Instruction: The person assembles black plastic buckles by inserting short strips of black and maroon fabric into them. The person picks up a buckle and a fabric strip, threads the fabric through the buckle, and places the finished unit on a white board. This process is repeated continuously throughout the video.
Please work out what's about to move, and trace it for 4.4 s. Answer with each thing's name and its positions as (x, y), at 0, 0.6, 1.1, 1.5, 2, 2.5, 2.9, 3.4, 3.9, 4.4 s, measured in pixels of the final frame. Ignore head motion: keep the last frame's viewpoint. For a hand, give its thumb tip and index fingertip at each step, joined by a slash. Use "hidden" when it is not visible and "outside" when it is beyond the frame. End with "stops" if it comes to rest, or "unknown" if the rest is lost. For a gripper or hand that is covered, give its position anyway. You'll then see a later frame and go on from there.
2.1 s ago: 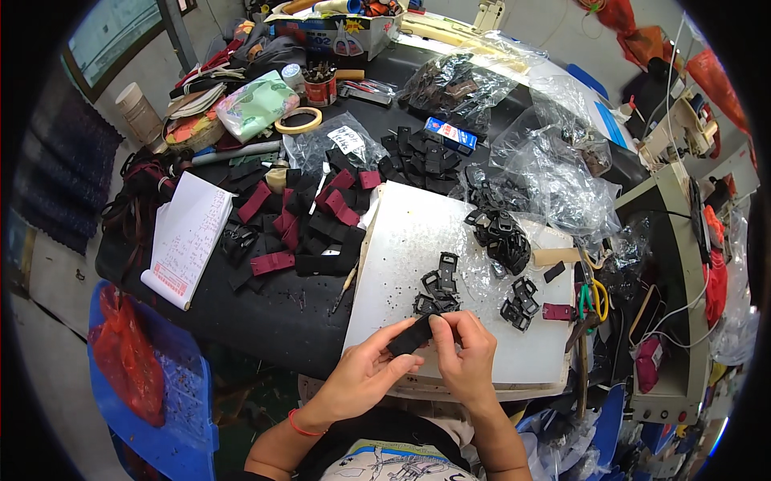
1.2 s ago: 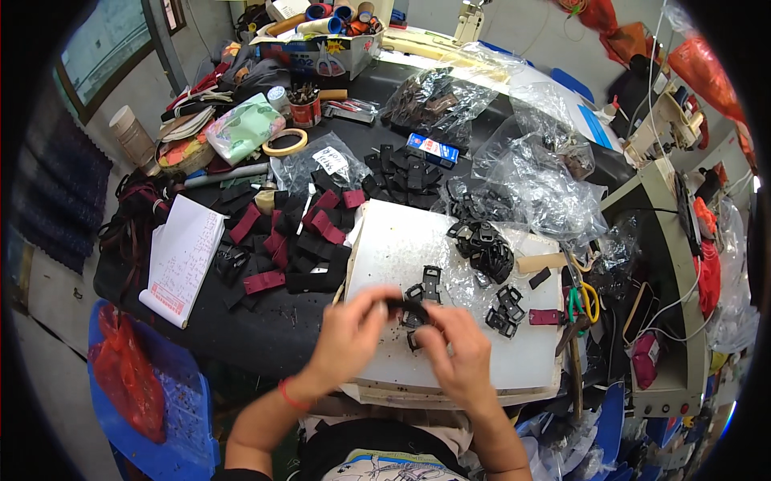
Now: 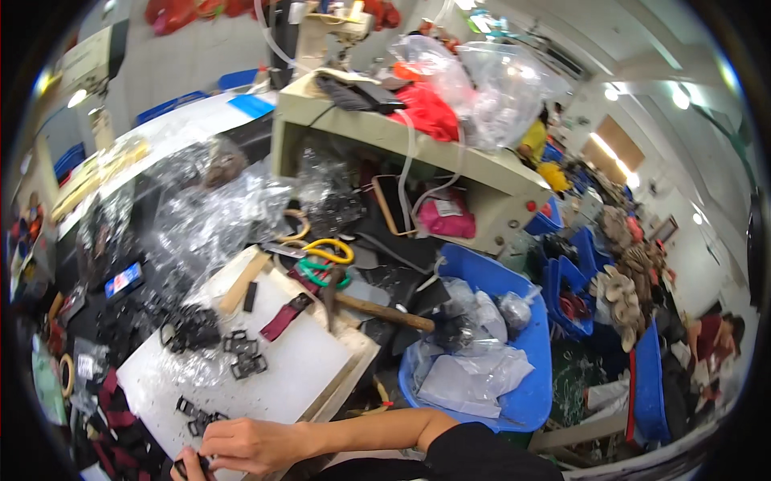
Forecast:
black plastic buckle: (193, 464) (213, 455) (241, 480) (226, 438) (218, 464) (211, 454) (212, 436) hidden hidden hidden
black fabric strip: (153, 460) (153, 460) (153, 460) (164, 459) (182, 457) (201, 452) (200, 454) (211, 458) (212, 455) (216, 462)
left hand: (192, 429)/(208, 436) (217, 467)/(216, 457) outside (155, 456)/(144, 442) (170, 463)/(168, 450) (198, 462)/(195, 447) (202, 466)/(184, 451) (226, 472)/(199, 449) (224, 470)/(192, 448) (218, 464)/(216, 448)
right hand: (220, 468)/(210, 458) (220, 455)/(206, 449) (254, 480)/(233, 475) (237, 444)/(224, 441) (225, 466)/(211, 456) (214, 457)/(203, 444) (216, 449)/(211, 424) (225, 460)/(217, 450) (221, 457)/(218, 449) (226, 450)/(209, 439)

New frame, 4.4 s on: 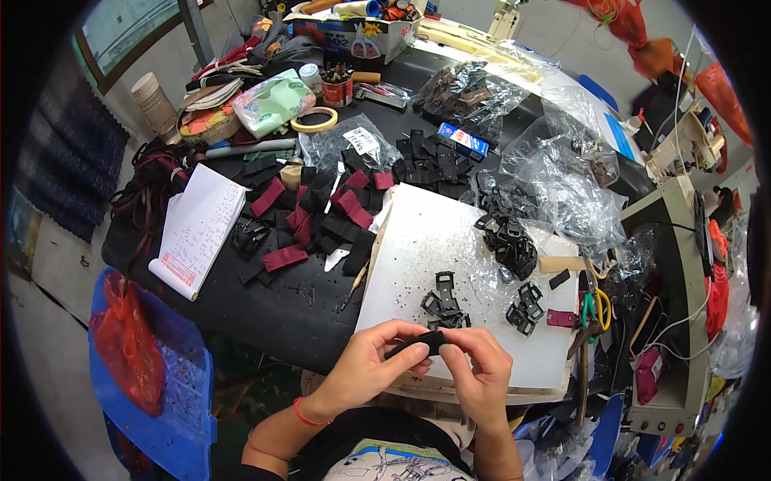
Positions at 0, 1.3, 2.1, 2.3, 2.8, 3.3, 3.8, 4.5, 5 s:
black plastic buckle: hidden hidden (447, 326) (447, 326) (451, 328) (433, 348) (419, 350) (422, 345) (403, 357)
left hand: (423, 348)/(430, 335) (411, 350)/(420, 325) (400, 320)/(403, 294) (455, 296)/(460, 255) (456, 324)/(463, 288) (435, 326)/(441, 364) (424, 333)/(422, 359) (422, 350)/(422, 346) (387, 346)/(389, 355)
right hand: (445, 348)/(446, 327) (441, 338)/(451, 330) (518, 201)/(517, 200) (495, 218)/(503, 201) (492, 289)/(495, 268) (447, 363)/(447, 349) (435, 360)/(443, 344) (435, 344)/(437, 331) (419, 371)/(419, 352)

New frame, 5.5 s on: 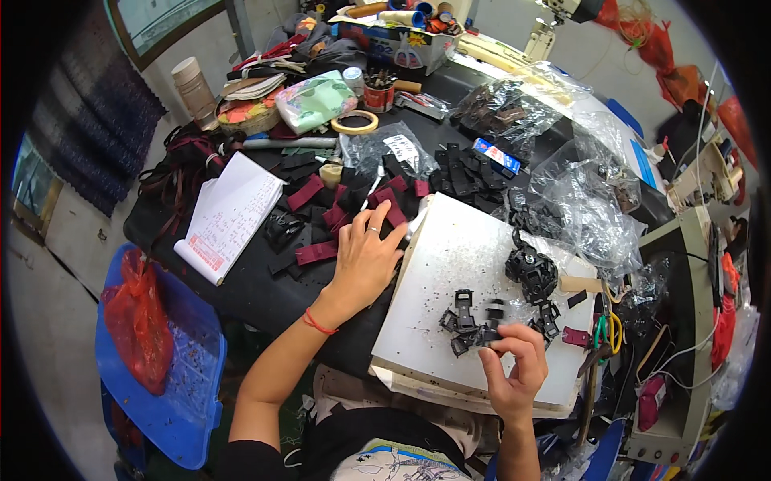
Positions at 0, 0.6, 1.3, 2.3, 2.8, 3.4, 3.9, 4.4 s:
black fabric strip: (416, 284) (451, 326) (460, 339) (455, 345) (449, 337) (448, 348) (445, 348) (433, 366)
left hand: (400, 250)/(405, 231) (441, 320)/(450, 307) (450, 348)/(459, 321) (448, 363)/(457, 321) (438, 343)/(448, 332) (446, 361)/(451, 348) (432, 357)/(443, 334) (426, 367)/(439, 349)
right hand: (485, 350)/(495, 340) (457, 348)/(466, 336) (471, 353)/(497, 327) (458, 351)/(469, 339) (459, 362)/(465, 347) (456, 344)/(459, 341) (463, 343)/(463, 338) (452, 356)/(462, 363)

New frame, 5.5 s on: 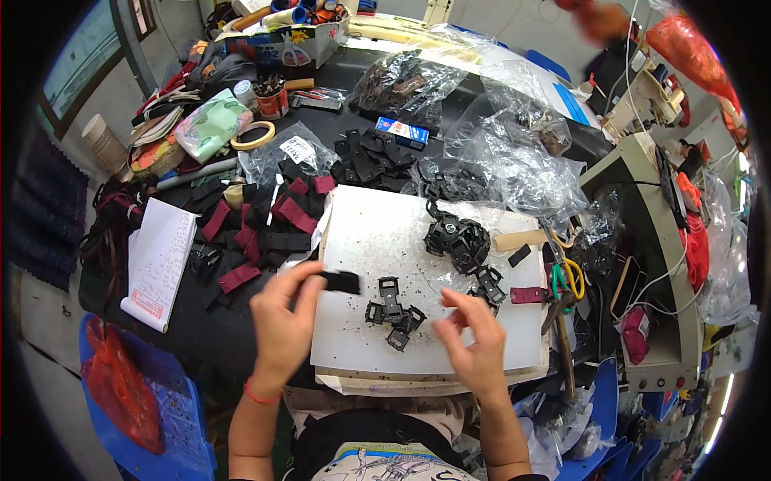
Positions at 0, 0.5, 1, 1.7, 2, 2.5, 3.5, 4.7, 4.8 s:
black fabric strip: (339, 281) (388, 213) hidden hidden hidden hidden hidden hidden hidden
black plastic buckle: (383, 314) (397, 306) (406, 323) (384, 336) (390, 344) (372, 344) (448, 302) hidden hidden
black fabric strip: (287, 242) (287, 242) (287, 242) (287, 242) (287, 242) (287, 242) hidden (381, 325) (391, 319)
left hand: (324, 281)/(321, 266) (376, 234)/(357, 201) (397, 326)/(395, 332) (379, 326)/(373, 345) (382, 329)/(377, 342) (372, 350)/(378, 342) (304, 250)/(309, 232) (371, 335)/(375, 318) (369, 334)/(370, 313)
right hand: (428, 328)/(444, 290) (410, 324)/(418, 293) (413, 338)/(427, 307) (399, 347)/(403, 328) (400, 354)/(403, 336) (389, 344)/(384, 331) (419, 347)/(431, 335) (388, 331)/(397, 310) (396, 330)/(413, 309)

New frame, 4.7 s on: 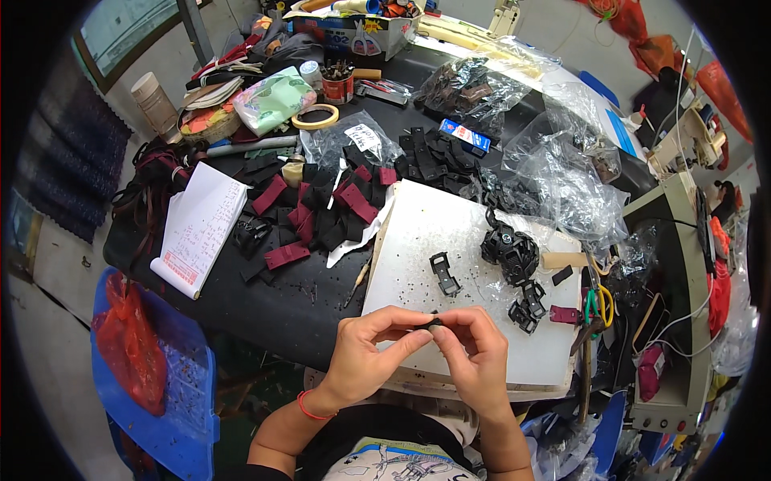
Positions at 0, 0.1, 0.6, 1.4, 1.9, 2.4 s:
black fabric strip: (434, 322) (445, 318) (442, 342) (439, 319) (428, 338) (420, 330)
left hand: (421, 331)/(427, 315) (421, 330)/(424, 309) (435, 362)/(445, 321) (419, 333)/(426, 312) (431, 351)/(430, 346) (415, 342)/(419, 328)
right hand: (437, 330)/(448, 311) (446, 330)/(465, 311) (445, 357)/(457, 342) (433, 354)/(430, 347) (436, 337)/(436, 329) (432, 326)/(434, 325)

